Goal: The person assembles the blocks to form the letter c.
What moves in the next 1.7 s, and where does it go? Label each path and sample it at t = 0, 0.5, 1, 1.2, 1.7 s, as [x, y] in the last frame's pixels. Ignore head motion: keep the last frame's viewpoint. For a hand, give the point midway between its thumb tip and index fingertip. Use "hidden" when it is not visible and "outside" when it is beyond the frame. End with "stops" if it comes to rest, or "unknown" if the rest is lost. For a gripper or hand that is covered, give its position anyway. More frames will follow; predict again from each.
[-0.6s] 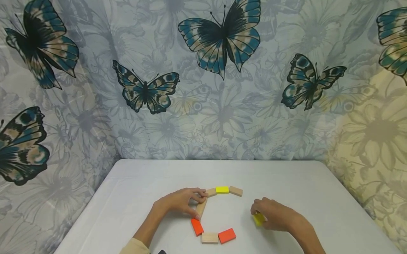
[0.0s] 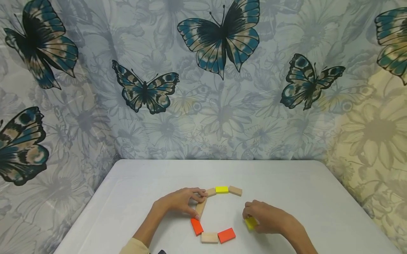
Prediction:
yellow wooden block: [251, 223] [244, 227] [239, 229] stops
right hand: [256, 228] [248, 232] [243, 235] [242, 235] [238, 232]

